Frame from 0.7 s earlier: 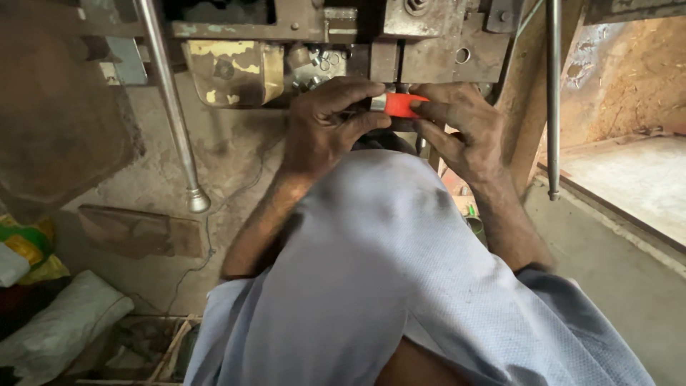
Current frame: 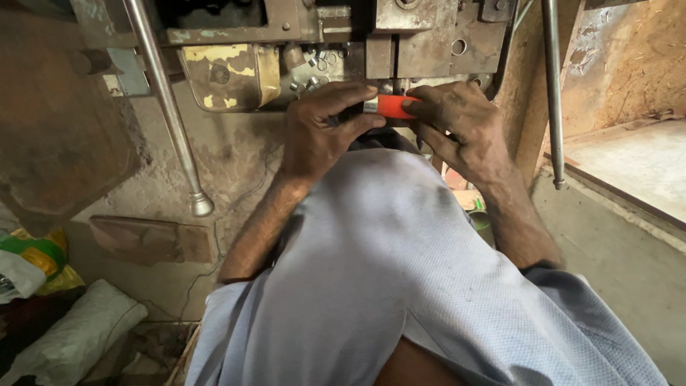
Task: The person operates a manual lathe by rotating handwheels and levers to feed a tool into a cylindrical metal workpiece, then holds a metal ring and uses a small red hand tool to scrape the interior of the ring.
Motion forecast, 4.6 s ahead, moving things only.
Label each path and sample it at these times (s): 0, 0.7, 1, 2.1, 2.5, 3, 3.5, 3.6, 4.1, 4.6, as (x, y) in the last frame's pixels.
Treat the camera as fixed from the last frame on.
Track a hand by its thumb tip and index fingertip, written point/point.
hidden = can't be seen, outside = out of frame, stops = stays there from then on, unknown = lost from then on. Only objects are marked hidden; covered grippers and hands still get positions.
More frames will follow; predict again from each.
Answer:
small red hand tool: (398, 106) (414, 133) (487, 125) (448, 78) stops
shiny metal ring: (371, 105) (371, 123) hidden hidden hidden hidden hidden hidden hidden hidden
long steel lever with flared knob: (167, 102) (167, 102) (167, 102) (167, 102) (149, 30) (153, 36) (153, 53) (154, 60) (169, 50) (163, 49)
left hand: (380, 122)/(372, 95) (380, 134)/(376, 111) (343, 118)/(341, 102) (167, 159)/(182, 146) (214, 143)/(163, 124) (236, 144)/(202, 130) (235, 151)/(211, 144) (236, 153)/(213, 145) (253, 149)/(223, 141) (249, 150)/(228, 139)
right hand: (416, 124)/(414, 105) (420, 146)/(418, 118) (474, 126)/(469, 120) (463, 57)/(462, 36) (478, 16)/outside outside outside outside outside outside

